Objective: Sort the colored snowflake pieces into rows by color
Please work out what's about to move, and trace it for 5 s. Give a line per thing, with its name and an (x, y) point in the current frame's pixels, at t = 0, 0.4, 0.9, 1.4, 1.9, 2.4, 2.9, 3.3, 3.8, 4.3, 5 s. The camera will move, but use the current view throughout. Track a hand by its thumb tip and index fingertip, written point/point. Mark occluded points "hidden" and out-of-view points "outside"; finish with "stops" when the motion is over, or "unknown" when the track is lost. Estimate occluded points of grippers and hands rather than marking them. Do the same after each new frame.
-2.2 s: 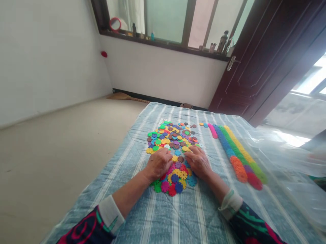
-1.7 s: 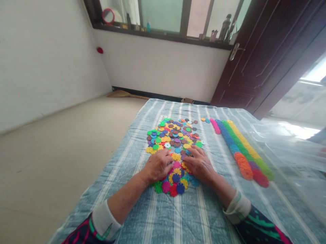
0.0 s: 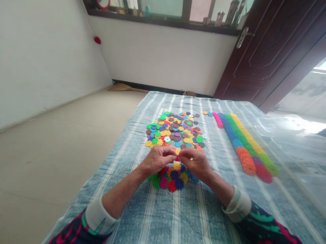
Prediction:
pink snowflake piece: (178, 158) (185, 150) (222, 123) (219, 124) (222, 128) stops
pink snowflake piece: hidden hidden hidden hidden (175, 169) (175, 169) (178, 165) (178, 161) (176, 165) (174, 170) (179, 163)
left hand: (177, 157)/(178, 159) (178, 166)/(178, 165) (174, 164)/(177, 165) (176, 165)/(177, 169) (168, 175)/(169, 179) (156, 177)/(158, 178) (164, 169)/(163, 172) (164, 169)/(167, 171) (165, 170)/(164, 172) (165, 172)/(166, 174) (176, 165)/(176, 164)
right hand: (179, 157)/(178, 159) (184, 150)/(182, 151) (226, 123)/(220, 122) (223, 124)/(219, 124) (185, 161)/(184, 164) (175, 172)/(175, 170) (179, 164)/(181, 165) (181, 161)/(182, 163) (171, 189)/(176, 192) (179, 176)/(182, 181) (181, 165)/(182, 169)

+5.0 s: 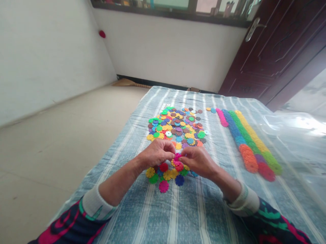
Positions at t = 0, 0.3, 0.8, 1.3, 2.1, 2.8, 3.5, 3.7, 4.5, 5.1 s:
pink snowflake piece: (178, 157) (179, 153) (181, 152) (206, 129) (224, 123) (225, 125) (225, 125) (225, 125) (225, 125) hidden
pink snowflake piece: (164, 186) (164, 186) (164, 186) (164, 186) (164, 186) (164, 186) (163, 187) (177, 168) (194, 141) (223, 121)
pink snowflake piece: hidden hidden (176, 164) (178, 156) (178, 155) (163, 166) (159, 150) (167, 151) (196, 140) (223, 121)
left hand: (175, 159)/(175, 158) (176, 157)/(177, 156) (177, 163)/(173, 162) (174, 160)/(171, 159) (174, 159)/(170, 160) (163, 165)/(164, 166) (158, 150)/(155, 152) (168, 151)/(164, 153) (181, 152)/(177, 156) (179, 154)/(174, 160)
right hand: (180, 159)/(181, 163) (181, 154)/(180, 157) (184, 153)/(183, 159) (206, 130)/(206, 132) (229, 121)/(227, 120) (187, 165)/(188, 168) (164, 184)/(166, 187) (175, 164)/(177, 167) (193, 142)/(192, 143) (225, 124)/(220, 123)

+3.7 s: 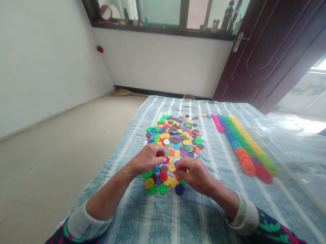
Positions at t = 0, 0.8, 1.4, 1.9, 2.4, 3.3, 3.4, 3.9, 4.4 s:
pink snowflake piece: (177, 177) (191, 149) (219, 127) (219, 128) stops
pink snowflake piece: (167, 161) (192, 148) (219, 127) stops
left hand: (167, 160)/(163, 162) (180, 160)/(177, 164) (179, 162)/(174, 169) (179, 163)/(173, 170) (180, 163)/(174, 170) (179, 164)/(174, 170) (179, 164)/(174, 170) (179, 164)/(175, 170) (171, 155)/(169, 161)
right hand: (175, 173)/(177, 176) (192, 149)/(190, 151) (222, 129)/(217, 128) (219, 130)/(221, 128) unknown

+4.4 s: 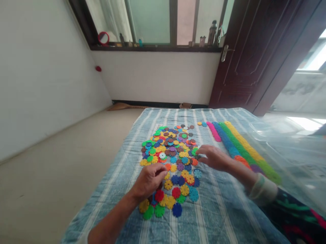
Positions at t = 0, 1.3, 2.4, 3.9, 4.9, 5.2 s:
light blue snowflake piece: hidden hidden hidden (172, 133) (198, 133) (203, 121)
left hand: (167, 172)/(166, 178) (153, 145)/(152, 147) (142, 143)/(143, 144) stops
right hand: (200, 159)/(196, 156) (186, 163)/(186, 159) (169, 143)/(170, 144) (175, 134)/(176, 136) (202, 134)/(198, 135) (208, 122)/(203, 122)

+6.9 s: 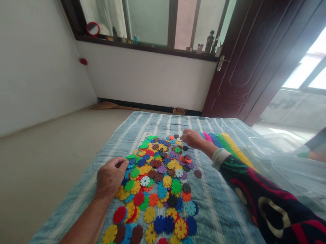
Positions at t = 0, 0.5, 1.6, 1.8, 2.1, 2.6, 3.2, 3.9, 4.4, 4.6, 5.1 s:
yellow snowflake piece: hidden hidden (180, 146) (178, 147) (177, 148) (175, 153) (175, 152) (195, 131) (195, 135) stops
right hand: (183, 140)/(180, 141) (179, 143)/(176, 143) (185, 146)/(180, 145) (183, 147)/(179, 146) (182, 149)/(178, 148) (180, 155)/(174, 152) (179, 155)/(175, 149) (194, 133)/(196, 132) (197, 137)/(197, 134) (197, 136)/(197, 134) (173, 154)/(171, 154)

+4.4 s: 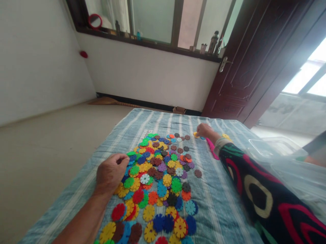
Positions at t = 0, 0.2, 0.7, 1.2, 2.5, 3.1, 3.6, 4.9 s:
yellow snowflake piece: hidden hidden hidden (173, 159) (181, 160) (179, 167) (179, 172) (196, 135)
right hand: (197, 137)/(197, 134) (197, 136)/(197, 133) (173, 152)/(171, 152) (173, 165)/(170, 163) (183, 169)/(178, 163) (183, 170)/(178, 165) (184, 174)/(183, 173) (199, 135)/(194, 135)

